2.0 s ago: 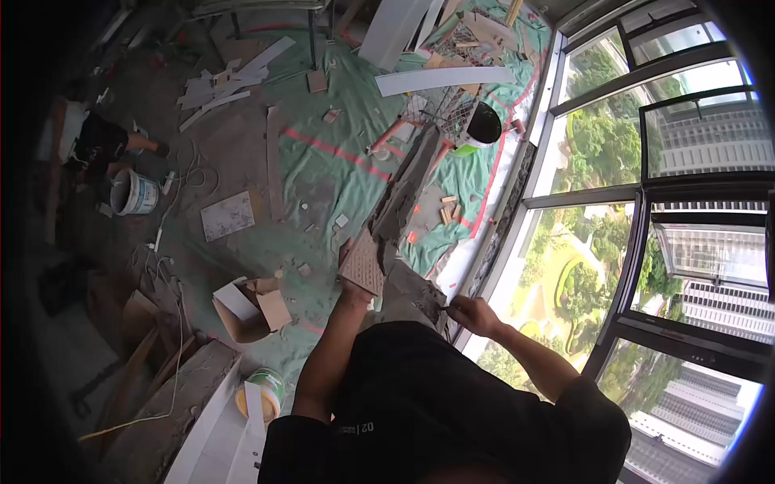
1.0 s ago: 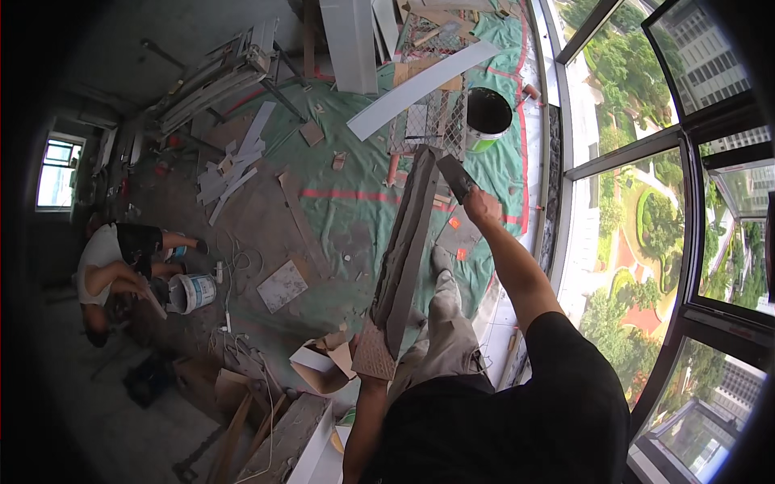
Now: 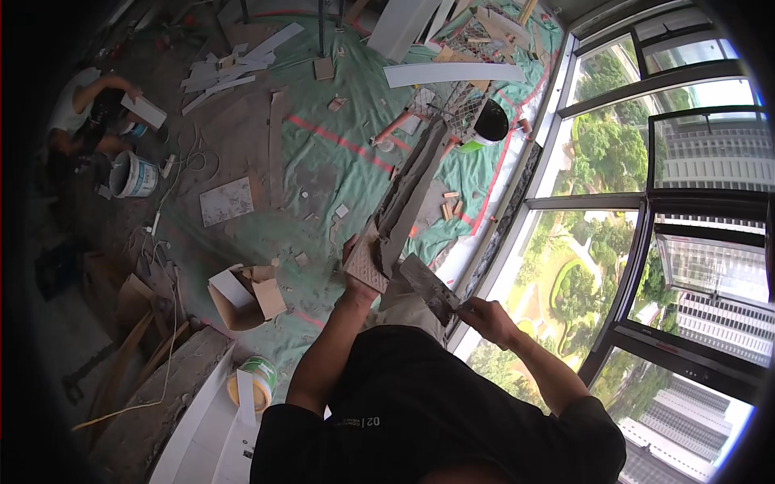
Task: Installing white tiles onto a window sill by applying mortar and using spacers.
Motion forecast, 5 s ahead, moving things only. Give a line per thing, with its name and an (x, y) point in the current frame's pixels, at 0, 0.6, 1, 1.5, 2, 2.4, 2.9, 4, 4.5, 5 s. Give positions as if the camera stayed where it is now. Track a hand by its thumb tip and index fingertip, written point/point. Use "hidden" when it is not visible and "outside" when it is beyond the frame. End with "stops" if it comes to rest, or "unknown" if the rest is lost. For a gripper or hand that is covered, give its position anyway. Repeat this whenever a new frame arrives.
long white tile: (403, 203) (405, 203) (405, 198) (403, 210) (402, 204) (407, 201) (409, 203) (409, 198) (420, 185) (418, 168)
flat mortar trowel with wooden handle: (436, 290) (400, 206) (411, 242) (430, 232) (420, 285) (424, 276) (410, 274) (416, 254) (401, 213) (450, 163)
left hand: (357, 230)/(384, 214) (371, 234)/(391, 219) (371, 240)/(390, 224) (370, 235)/(392, 219) (375, 227)/(396, 211) (380, 228)/(398, 213) (384, 224)/(399, 211) (361, 218)/(392, 204) (357, 222)/(392, 212) (352, 214)/(385, 204)
right hand: (461, 311)/(463, 306) (420, 203)/(425, 207) (431, 249)/(440, 244) (448, 236)/(452, 246) (453, 303)/(460, 299) (457, 291)/(459, 290) (448, 291)/(448, 287) (447, 278)/(453, 273) (431, 233)/(432, 230) (460, 176)/(459, 183)

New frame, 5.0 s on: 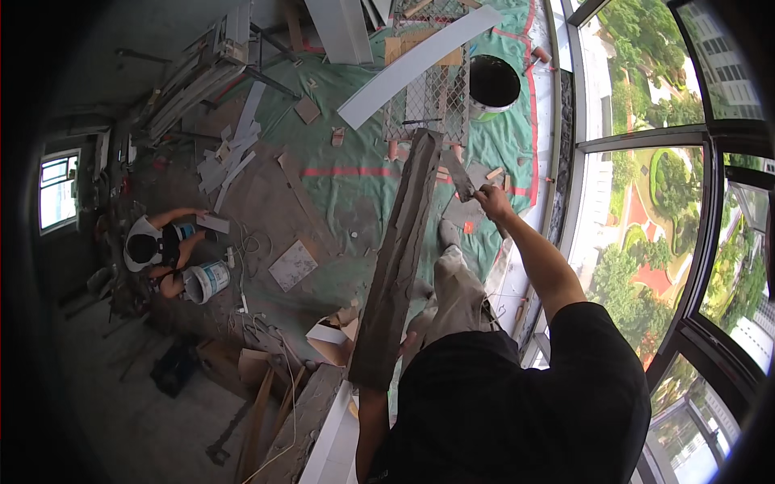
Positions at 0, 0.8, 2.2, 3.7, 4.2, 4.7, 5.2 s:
long white tile: (401, 252) (404, 243) (391, 287) (395, 266) (429, 225) (434, 227) (425, 252)
flat mortar trowel with wooden handle: (461, 179) (463, 132) (405, 224) (536, 215) (520, 126) (481, 77) hidden
left hand: (349, 338)/(377, 312) (354, 320)/(389, 295) (352, 309)/(383, 283) (369, 310)/(412, 295) (377, 306)/(419, 277) (391, 288)/(436, 258) (394, 313)/(429, 287)
right hand: (477, 192)/(480, 196) (481, 140)/(491, 141) (436, 201)/(454, 194) (542, 214)/(547, 227) (514, 132)/(518, 147) (471, 159)/(455, 177) (451, 150)/(420, 149)

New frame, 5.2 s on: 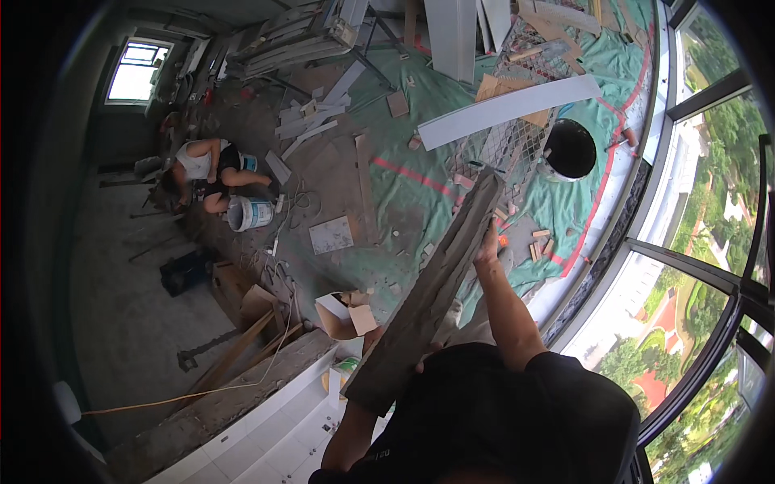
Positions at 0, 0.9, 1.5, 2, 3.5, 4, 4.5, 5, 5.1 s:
long white tile: (434, 288) (305, 298) (445, 319) (344, 304) (563, 267) (582, 270) (612, 183) (623, 161) (625, 162)
left hand: (385, 324)/(421, 317) (297, 318)/(371, 334) (341, 404)/(390, 356) (345, 379)/(362, 329) (499, 345)/(506, 302) (560, 292)/(587, 259) (627, 192)/(653, 188) (645, 185)/(662, 193) (648, 188)/(660, 194)
right hand: (498, 209)/(471, 198) (310, 298)/(234, 249) (555, 290)/(538, 253) (523, 340)/(530, 348) (583, 332)/(576, 335) (664, 310)/(647, 302) (665, 302)/(654, 299) (637, 284)/(629, 287) (630, 279)/(622, 283)

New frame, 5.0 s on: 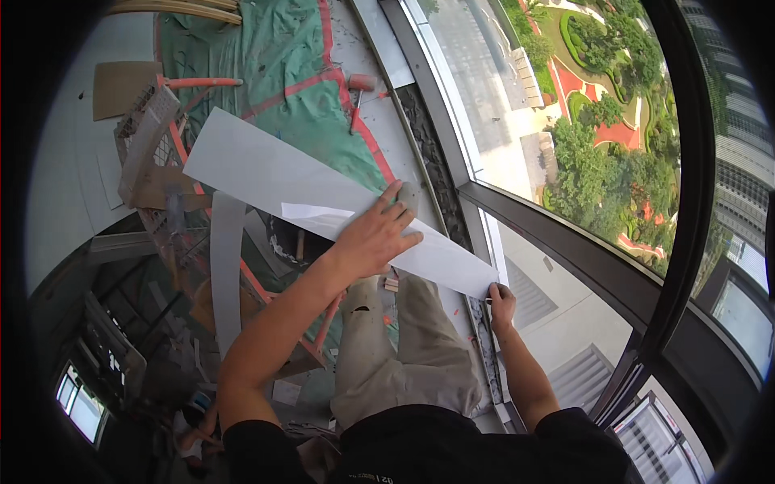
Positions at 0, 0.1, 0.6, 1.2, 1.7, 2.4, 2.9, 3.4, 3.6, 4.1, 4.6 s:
long white tile: (345, 208) (353, 187) (408, 153) (420, 153) (434, 156) (440, 167) (435, 172) (440, 160) (429, 156) stops
left hand: (382, 263)/(416, 234) (396, 229)/(421, 210) (425, 166)/(434, 162) (424, 167)/(445, 162) (426, 173)/(447, 166) (430, 168)/(447, 166) (426, 165)/(443, 166) (433, 174)/(451, 168) (434, 183)/(442, 169) (373, 121)/(367, 117) (365, 113)/(359, 115)
right hand: (491, 282)/(488, 285) (482, 274)/(479, 278) (461, 249)/(460, 255) (459, 242)/(460, 249) (461, 248)/(461, 253) (461, 245)/(460, 249) (460, 240)/(459, 246) (469, 244)/(470, 250) (455, 230)/(457, 235) (446, 222)/(448, 226) (429, 166)/(431, 169)

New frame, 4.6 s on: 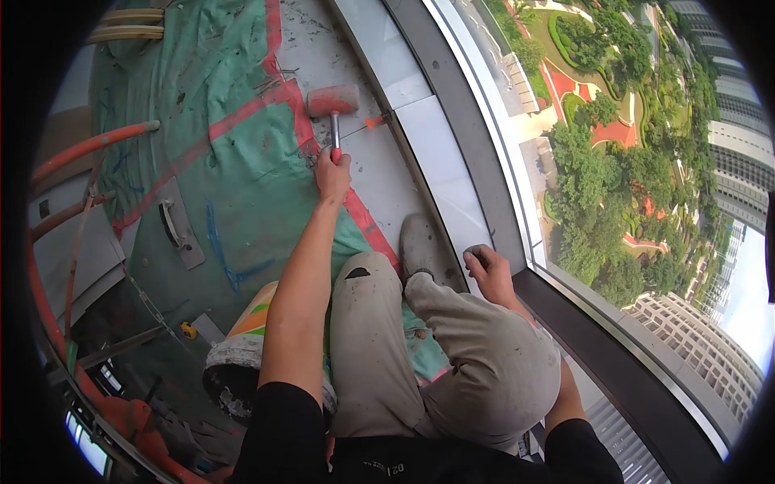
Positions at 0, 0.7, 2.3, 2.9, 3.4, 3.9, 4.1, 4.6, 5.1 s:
red rubber mallet: (334, 120) (482, 192) (466, 192) (463, 194) (492, 272) (465, 388) (457, 413) (507, 401) (516, 366)
left hand: (349, 156)/(339, 158) (461, 222)/(431, 194) (471, 212)/(423, 187) (468, 211)/(421, 184) (430, 210)/(403, 187) (456, 252)/(458, 242) (475, 279)/(480, 268) (460, 295)/(483, 290) (460, 288)/(485, 284)
right hand: (469, 254)/(470, 257) (484, 217)/(490, 202) (478, 210)/(470, 214) (472, 207)/(466, 217) (488, 285)/(489, 276) (453, 410)/(456, 401) (441, 413)/(447, 401) (470, 401)/(487, 386) (472, 355)/(494, 344)

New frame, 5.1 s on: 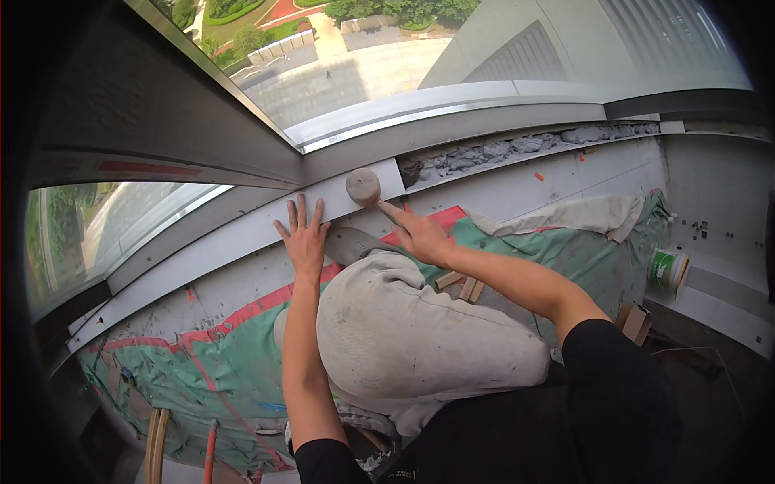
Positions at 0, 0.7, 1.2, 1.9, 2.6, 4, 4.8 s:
red rubber mallet: (375, 198) (375, 190) (371, 196) (382, 180) (280, 219) (249, 235) (250, 232)
right hand: (394, 229)/(382, 200) (389, 223)/(380, 192) (388, 228)/(377, 198) (407, 216)/(392, 184) (308, 224)/(285, 218) (276, 238)/(256, 229) (274, 237)/(258, 227)

